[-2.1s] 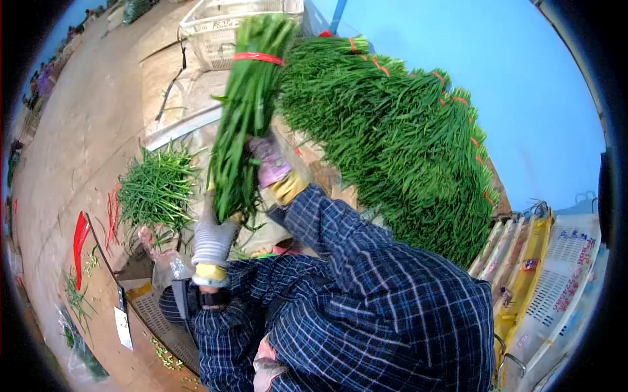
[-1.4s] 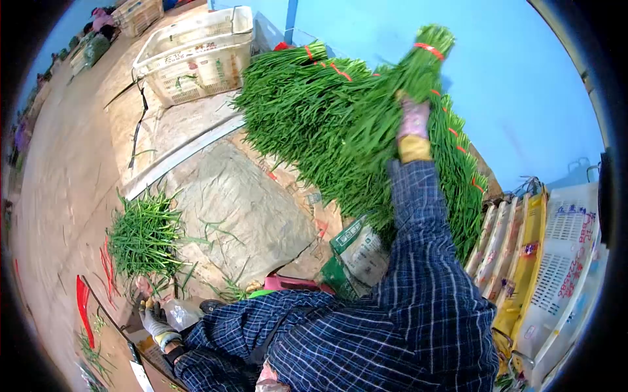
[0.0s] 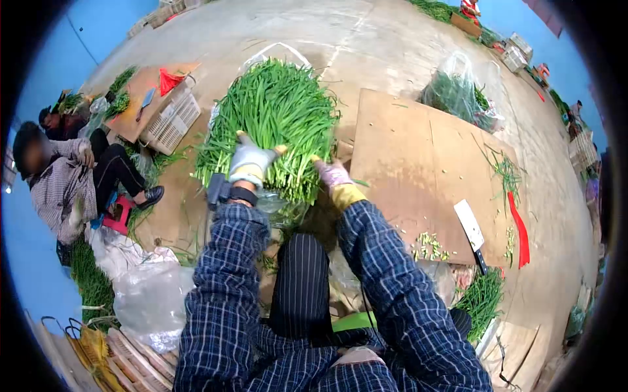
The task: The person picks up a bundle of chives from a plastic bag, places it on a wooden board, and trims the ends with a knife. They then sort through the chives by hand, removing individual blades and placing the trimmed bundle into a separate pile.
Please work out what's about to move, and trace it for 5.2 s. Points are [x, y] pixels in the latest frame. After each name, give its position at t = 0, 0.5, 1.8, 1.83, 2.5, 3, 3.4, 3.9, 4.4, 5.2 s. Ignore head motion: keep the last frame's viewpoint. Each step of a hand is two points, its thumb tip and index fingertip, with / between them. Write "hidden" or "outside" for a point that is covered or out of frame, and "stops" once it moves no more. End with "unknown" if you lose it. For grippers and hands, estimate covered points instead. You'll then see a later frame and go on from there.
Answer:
cleaver with black handle: [471, 230] [471, 230] [471, 230] [471, 230] [464, 219] [424, 266] [399, 231] [444, 248] [483, 229] [480, 234]
clear plastic bag of scraps: [440, 313] [440, 313] [440, 313] [440, 313] [395, 280] [390, 285] [385, 282] [390, 280] [344, 285] [344, 285]
left hand: [279, 146]/[236, 129] [259, 155]/[238, 128] [261, 163]/[240, 160] [255, 166]/[237, 163] [382, 290]/[388, 278] [365, 287]/[363, 284] [359, 285]/[357, 284] [351, 284]/[350, 284] [309, 211]/[295, 198] [295, 168]/[276, 152]
right hand: [309, 159]/[329, 160] [294, 155]/[320, 155] [331, 184]/[344, 171] [354, 189]/[364, 174] [474, 246]/[475, 233] [451, 281]/[444, 270] [428, 242]/[422, 232] [467, 267]/[463, 256] [489, 252]/[489, 242] [294, 156]/[314, 147]

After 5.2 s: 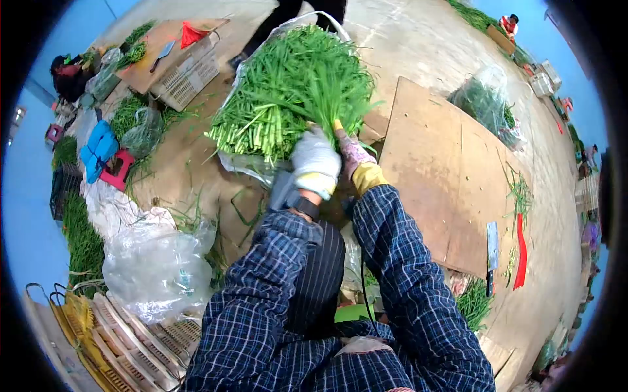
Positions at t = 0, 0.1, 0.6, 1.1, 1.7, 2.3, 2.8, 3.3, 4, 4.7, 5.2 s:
large loose bunch of chives: hidden hidden hidden hidden hidden hidden hidden hidden [326, 100] [402, 101] [471, 200]
left hand: [329, 145]/[309, 124] [337, 148]/[318, 128] [275, 119]/[236, 88] [297, 133]/[284, 110] [248, 120]/[255, 117] [262, 105]/[258, 112] [262, 110]/[262, 113] [259, 112]/[262, 114] [329, 107]/[306, 113] [429, 158]/[389, 121] [463, 248]/[469, 219]
right hand: [329, 132]/[348, 127] [331, 142]/[336, 128] [323, 126]/[339, 135] [340, 137]/[348, 144] [274, 121]/[311, 100] [320, 124]/[331, 121] [333, 127]/[346, 127] [272, 110]/[309, 113] [329, 125]/[326, 127] [436, 153]/[417, 142] [483, 235]/[475, 229]

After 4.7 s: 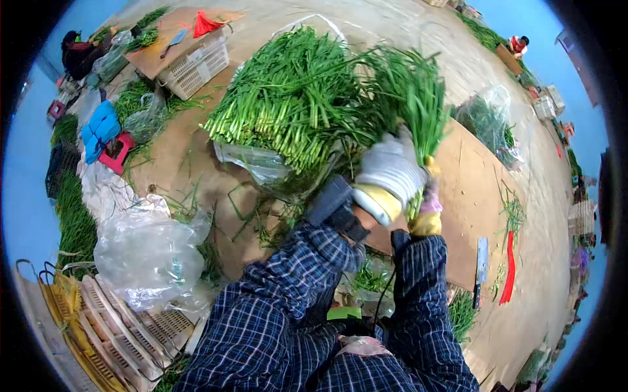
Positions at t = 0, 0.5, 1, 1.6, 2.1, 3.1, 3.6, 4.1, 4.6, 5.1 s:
large plastic bag heaped with chives: [285, 103] [285, 103] [287, 104] [293, 104] [306, 121] [277, 141] [279, 156] [288, 165] [295, 150] [279, 157]
large loose bunch of chives: [407, 113] [465, 213] [462, 218] stops
left hand: [429, 169]/[393, 130] [453, 258]/[461, 231] [242, 160]/[233, 151] [242, 159]/[246, 157] [259, 185]/[269, 185] [194, 191]/[200, 187] [225, 228]/[228, 232] [249, 260]/[254, 257] [218, 225]/[218, 219] [222, 154]/[216, 129]
right hand: [435, 165]/[417, 153] [473, 248]/[466, 241] [387, 126]/[387, 129] [361, 133]/[352, 138] [361, 130]/[357, 133] [309, 167]/[309, 165] [345, 175]/[359, 161] [269, 107]/[269, 93] [260, 109]/[268, 103] [252, 93]/[252, 72]

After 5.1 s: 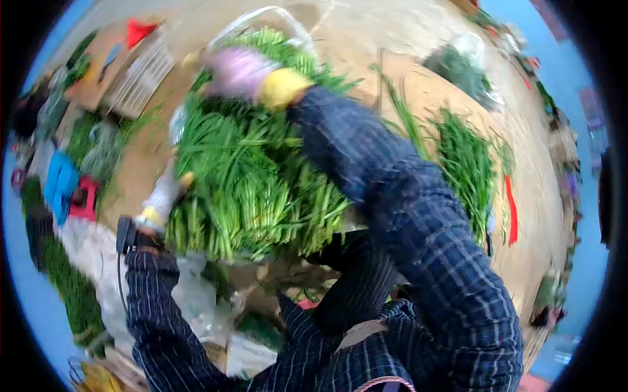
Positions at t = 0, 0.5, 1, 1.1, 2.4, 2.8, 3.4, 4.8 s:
cleaver with black handle: [490, 227] [490, 227] [490, 227] [490, 227] [490, 227] [503, 216] hidden hidden
large plastic bag heaped with chives: [257, 157] [280, 148] [266, 147] [264, 148] [272, 143] stops
left hand: [190, 173]/[175, 147] [261, 189]/[219, 152] [213, 177]/[178, 147] [211, 177]/[176, 149] [438, 195]/[435, 181] [407, 177]/[402, 177] [409, 157]/[398, 137] [463, 199]/[471, 184]
right hand: [208, 92]/[201, 66] [295, 140]/[310, 108] [350, 131]/[358, 94] [413, 157]/[414, 126] [491, 247]/[496, 243] [493, 244]/[498, 235] [494, 146]/[490, 145] [485, 116]/[483, 119]

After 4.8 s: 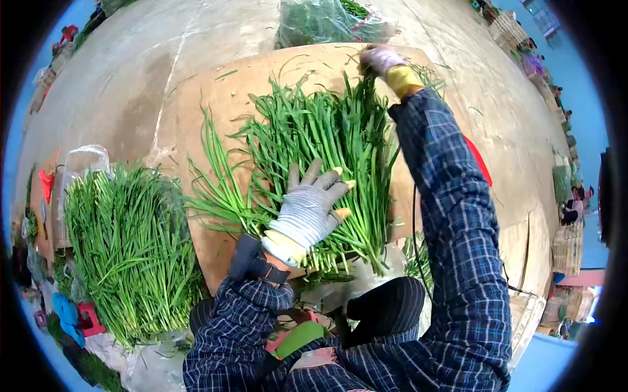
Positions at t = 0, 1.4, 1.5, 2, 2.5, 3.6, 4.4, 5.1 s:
few long chive blades: [365, 103] [312, 88] [351, 76] outside hidden [546, 267] hidden hidden
left hand: [342, 210]/[348, 181] [373, 213]/[379, 200] [371, 220]/[380, 209] [371, 224]/[376, 206] [376, 216]/[378, 196] [386, 193]/[389, 176] [242, 204]/[245, 176] [235, 212]/[236, 227]
right hand: [357, 56]/[359, 60] [297, 29]/[296, 39] outside unknown

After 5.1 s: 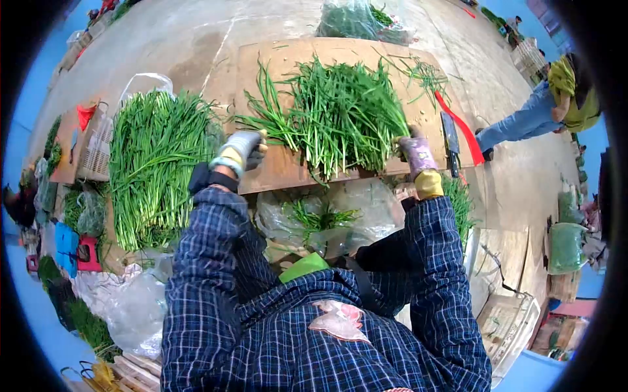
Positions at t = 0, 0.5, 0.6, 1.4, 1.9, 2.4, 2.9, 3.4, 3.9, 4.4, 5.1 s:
small handful of chive stalks: hidden hidden hidden hidden hidden hidden hidden [263, 118] [255, 144] [276, 138] [203, 132]
left hand: [262, 126]/[260, 136] [275, 140]/[276, 145] [272, 142]/[275, 146] [183, 135]/[181, 133] [232, 158]/[230, 149] [307, 203]/[303, 194] [274, 161]/[272, 164] [261, 130]/[266, 126] [263, 149]/[266, 148] [287, 168]/[289, 167] [215, 143]/[220, 133]
right hand: [394, 136]/[398, 127] [371, 145]/[379, 131] [335, 149]/[340, 139] [344, 167]/[344, 155] [348, 193]/[348, 184] [351, 191]/[348, 182] [374, 157]/[378, 146] [336, 142]/[346, 124] [301, 150]/[309, 147] [290, 188]/[298, 179] [340, 118]/[355, 105]

